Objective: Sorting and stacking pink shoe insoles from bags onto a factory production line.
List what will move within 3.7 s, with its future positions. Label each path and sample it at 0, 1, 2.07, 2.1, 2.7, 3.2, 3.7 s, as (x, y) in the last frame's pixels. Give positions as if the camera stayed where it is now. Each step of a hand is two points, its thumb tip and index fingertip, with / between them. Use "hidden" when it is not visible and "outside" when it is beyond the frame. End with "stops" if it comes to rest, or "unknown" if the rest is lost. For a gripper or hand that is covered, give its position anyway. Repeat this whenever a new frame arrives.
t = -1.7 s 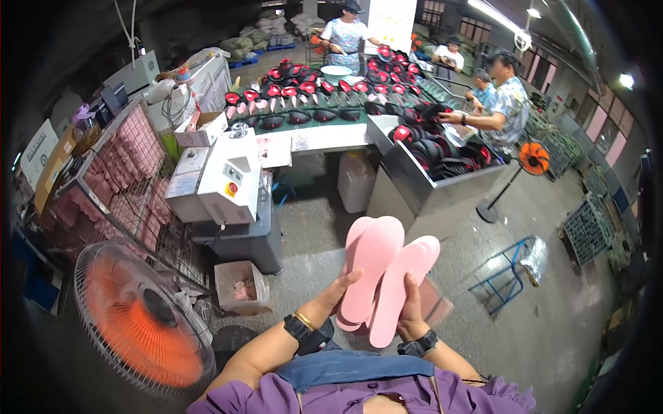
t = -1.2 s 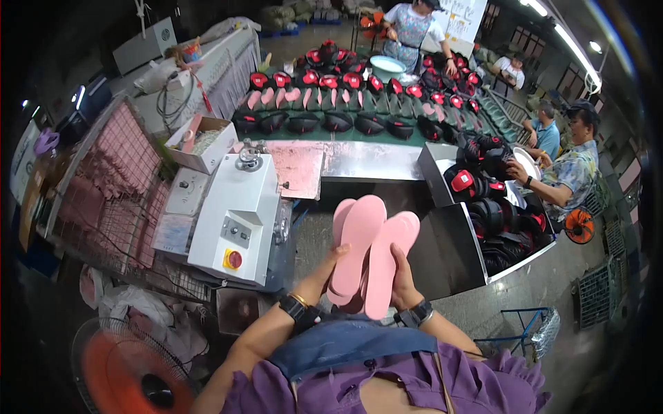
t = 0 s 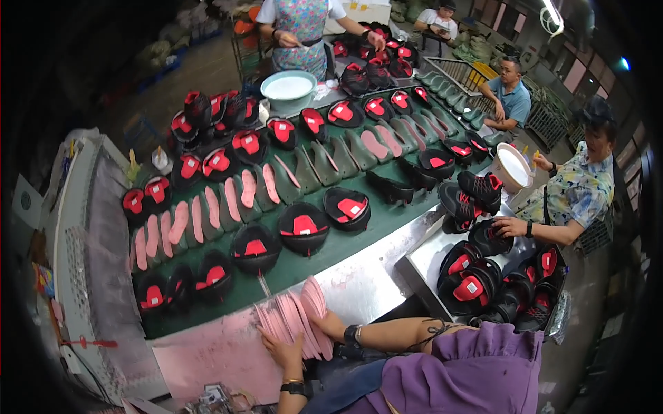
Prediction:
left hand: (301, 331)/(256, 326) (295, 332)/(275, 326) (303, 344)/(284, 337) (302, 344)/(281, 337) (306, 338)/(274, 334) (303, 338)/(275, 337) (288, 328)/(272, 333)
right hand: (307, 311)/(315, 309) (309, 318)/(308, 306) (314, 325)/(309, 307) (314, 325)/(310, 307) (315, 314)/(318, 307) stops

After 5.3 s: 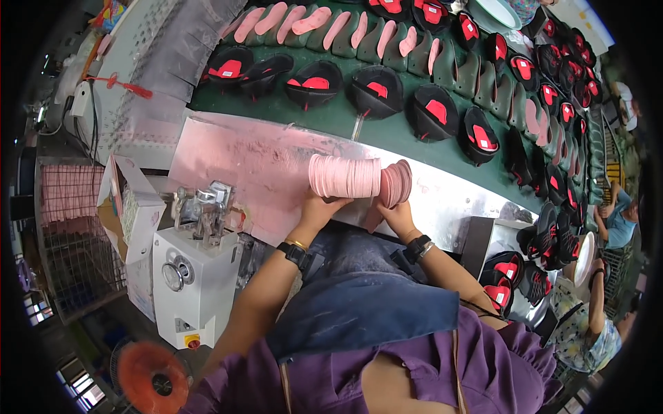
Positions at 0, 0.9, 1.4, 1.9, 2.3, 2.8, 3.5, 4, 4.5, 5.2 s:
thick stack of pink insoles: (345, 178) (358, 185) (357, 186) (358, 186) (358, 186) (358, 186) (355, 186) stops
left hand: (350, 201)/(339, 180) (338, 188)/(332, 176) (337, 193)/(332, 180) (332, 194)/(335, 184) (332, 196)/(332, 183) (343, 201)/(330, 181) (350, 215)/(330, 181) (350, 214)/(330, 185) (360, 215)/(328, 183) (357, 197)/(339, 180)
right hand: (376, 203)/(382, 189) (375, 188)/(388, 191) (377, 186)/(382, 190) (377, 186)/(381, 190) (377, 186)/(383, 188) (376, 186)/(380, 189) (374, 185)/(378, 190) (372, 189)/(381, 195) stops

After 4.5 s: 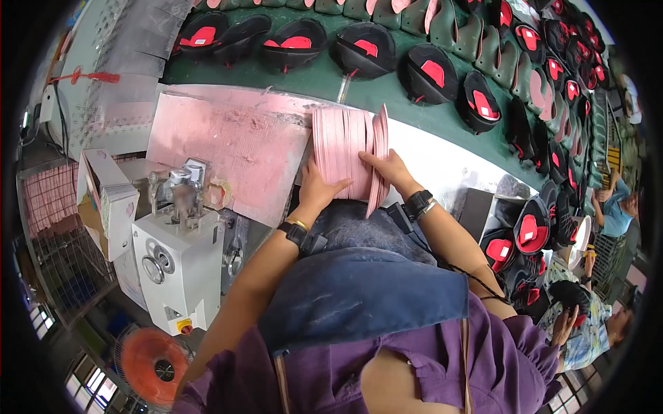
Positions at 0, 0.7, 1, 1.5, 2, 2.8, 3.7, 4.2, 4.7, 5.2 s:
thick stack of pink insoles: (341, 151) (341, 148) (340, 137) (345, 151) (347, 157) (346, 157) (345, 156) (346, 151) (342, 150) (338, 151)
thin stack of pink insoles: (379, 158) (378, 155) (398, 153) (386, 165) (382, 166) (380, 165) (382, 167) (383, 160) (375, 160) (367, 165)
left hand: (349, 184)/(313, 150) (344, 166)/(324, 146) (344, 166)/(319, 140) (338, 168)/(322, 153) (334, 146)/(325, 168) (332, 145)/(322, 146) (340, 151)/(328, 150) (334, 146)/(341, 146) (339, 152)/(335, 142) (348, 162)/(324, 145)
right hand: (364, 155)/(372, 164) (362, 159)/(382, 153) (367, 170)/(387, 147) (368, 168)/(391, 162) (367, 164)/(378, 173) (364, 164)/(382, 172) (367, 165)/(390, 163) (372, 167)/(381, 152) (365, 166)/(373, 147) (356, 171)/(366, 151)

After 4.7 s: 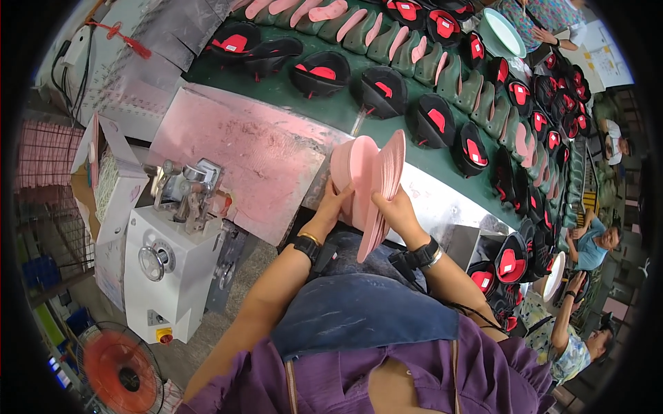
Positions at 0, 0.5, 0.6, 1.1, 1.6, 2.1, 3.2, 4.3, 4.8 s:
thin stack of pink insoles: (383, 190) (375, 194) (376, 193) (404, 210) (422, 241) (411, 231) (427, 211) (422, 202) (424, 210)
left hand: (349, 181)/(342, 172) (357, 190)/(331, 173) (358, 190)/(331, 171) (350, 192)/(351, 153) (355, 175)/(367, 178) (344, 175)/(362, 181) (418, 229)/(413, 219) (414, 198)/(426, 188) (432, 222)/(448, 200)
right hand: (375, 195)/(381, 179) (366, 199)/(375, 183) (367, 198)/(374, 182) (399, 214)/(393, 206) (423, 238)/(418, 229) (410, 229)/(403, 220) (433, 208)/(417, 197) (426, 220)/(432, 213) (411, 221)/(421, 209)

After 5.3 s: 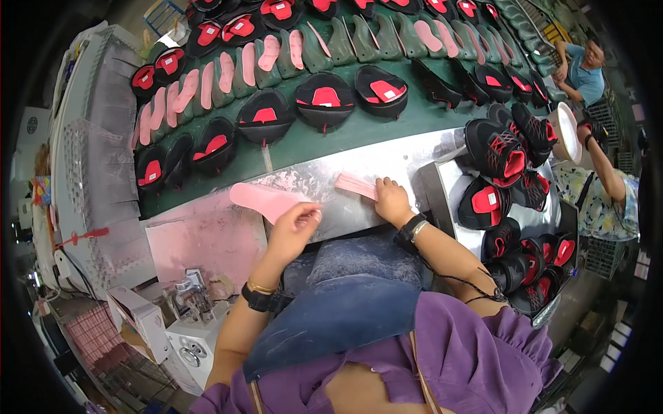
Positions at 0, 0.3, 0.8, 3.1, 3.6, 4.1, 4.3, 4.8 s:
thin stack of pink insoles: (360, 187) (347, 178) (352, 188) (256, 281) (259, 254) (265, 223) (263, 222) (250, 225)
left hand: (318, 219)/(319, 209) (340, 190)/(322, 160) (362, 197)/(346, 170) (215, 251)/(235, 250) (261, 249)/(265, 243) (267, 220)/(266, 219) (264, 227)/(261, 229) (263, 278)/(259, 261)
right hand: (379, 197)/(380, 188) (358, 192)/(363, 179) (351, 199)/(355, 182) (287, 293)/(282, 275) (289, 260)/(290, 259) (344, 250)/(345, 253) (344, 247)/(346, 253) (297, 244)/(285, 245)

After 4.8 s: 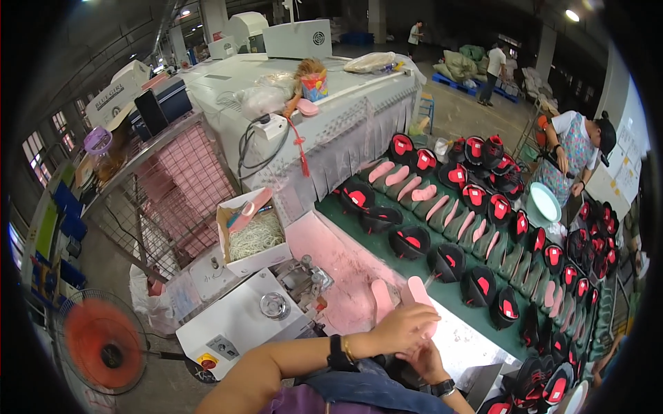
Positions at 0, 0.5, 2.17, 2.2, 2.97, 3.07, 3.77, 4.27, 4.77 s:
left hand: (426, 328)/(438, 318) (417, 295)/(432, 299) (306, 301)/(300, 316) (313, 307)/(307, 322) (403, 400)/(396, 403) outside outside outside (322, 406)/(321, 408)
right hand: (423, 335)/(409, 330) (419, 309)/(415, 288) (382, 367)/(372, 369) (385, 376)/(374, 377) outside outside outside outside outside

